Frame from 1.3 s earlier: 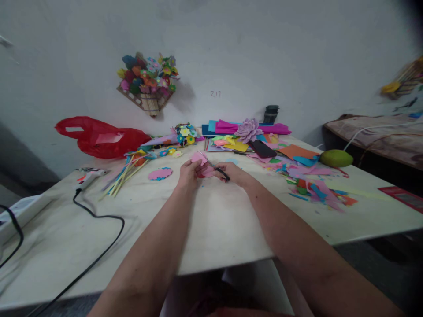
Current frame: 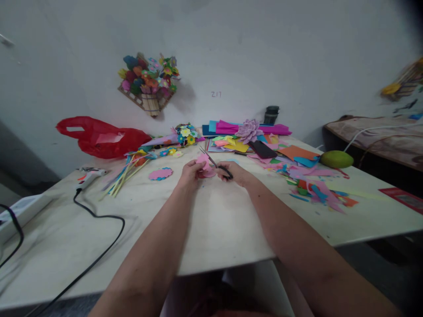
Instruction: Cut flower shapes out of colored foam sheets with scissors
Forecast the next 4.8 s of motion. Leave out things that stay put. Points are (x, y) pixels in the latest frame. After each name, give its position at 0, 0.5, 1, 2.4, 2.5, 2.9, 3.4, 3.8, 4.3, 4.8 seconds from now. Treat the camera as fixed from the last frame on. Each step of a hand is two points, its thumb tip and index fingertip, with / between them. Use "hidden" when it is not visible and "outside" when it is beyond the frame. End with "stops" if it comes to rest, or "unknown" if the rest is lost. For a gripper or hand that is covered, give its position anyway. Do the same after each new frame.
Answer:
black-handled scissors: (217, 166) (217, 167) (217, 166) (217, 166) (218, 165) (223, 157) (224, 157) (224, 159) (230, 156) (225, 158)
pink foam flower: (202, 161) (205, 163) (205, 164) (207, 165) (207, 165) (212, 170) (213, 170) (212, 169) (214, 169) (215, 172)
left hand: (208, 163)/(202, 164) (209, 161)/(204, 164) (209, 161)/(203, 164) (208, 163)/(201, 166) (208, 163)/(201, 166) (214, 168)/(207, 170) (214, 168)/(210, 169) (214, 166)/(209, 169) (216, 167)/(212, 170) (217, 169)/(216, 170)
right hand: (212, 171)/(215, 172) (212, 171)/(214, 173) (212, 170)/(214, 173) (212, 172)/(216, 173) (213, 170)/(216, 171) (216, 164)/(219, 159) (216, 165)/(219, 158) (215, 163)/(217, 155) (220, 159)/(225, 153) (217, 165)/(218, 157)

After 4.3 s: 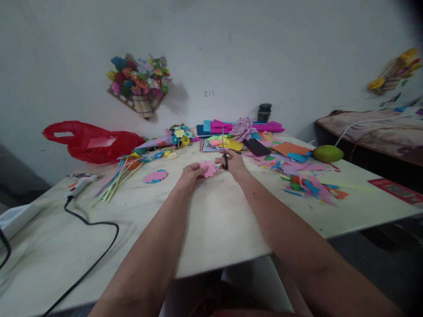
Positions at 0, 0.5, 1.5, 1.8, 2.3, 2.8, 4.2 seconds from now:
left hand: (211, 167)/(207, 170) (212, 169)/(211, 170) (211, 170)/(210, 169) (194, 152)/(204, 165) (194, 155)/(201, 164) (206, 168)/(204, 168) (205, 165)/(203, 166)

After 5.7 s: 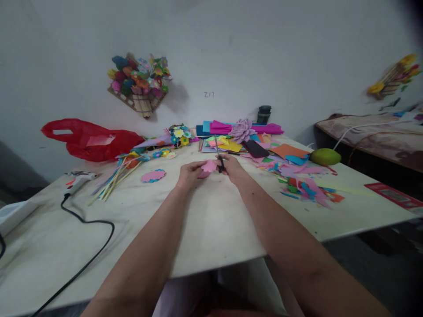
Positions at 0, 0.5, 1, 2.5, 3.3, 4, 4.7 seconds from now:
black-handled scissors: (219, 158) (218, 158) (219, 159) (221, 167) (226, 169) stops
pink foam flower: (210, 166) (208, 166) (205, 165) (193, 157) (185, 158) (189, 161) (194, 163)
left hand: (208, 169)/(206, 162) (206, 166)/(205, 164) (206, 167)/(202, 169) (194, 161)/(190, 165) (185, 163)/(184, 163) (189, 165)/(188, 166) (193, 166)/(190, 168)
right hand: (213, 158)/(216, 157) (211, 162)/(215, 156) (215, 162)/(217, 159) (224, 170)/(225, 168) (205, 175)/(210, 171) (201, 176)/(206, 172) (202, 174)/(202, 175)

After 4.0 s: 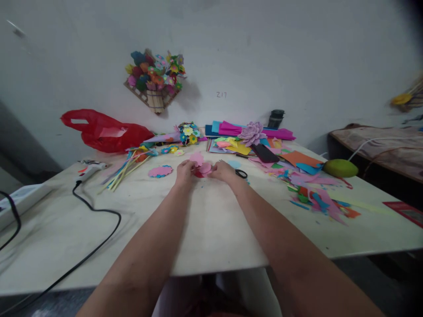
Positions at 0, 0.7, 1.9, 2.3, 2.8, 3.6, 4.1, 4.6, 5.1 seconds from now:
pink foam flower: (196, 159) (201, 162) (202, 163) (202, 162) (202, 161) (210, 163) (210, 163) (211, 165) (212, 167)
pink foam circle: (206, 168) (209, 170) (210, 173) (211, 172) (215, 164) (218, 166) (217, 167) (215, 165) (213, 164)
left hand: (197, 164)/(195, 165) (200, 165)/(197, 167) (199, 166)/(197, 167) (200, 166)/(197, 168) (201, 165)/(199, 165) (212, 166)/(204, 167) (213, 166)/(204, 170) (214, 169)/(205, 172) (205, 157)/(206, 166)
right hand: (207, 176)/(212, 173) (208, 174)/(208, 175) (206, 175)/(212, 168) (207, 173)/(211, 172) (213, 166)/(211, 160) (217, 159)/(216, 160) (216, 159)/(214, 160) (211, 160)/(212, 163) (209, 160)/(213, 164)

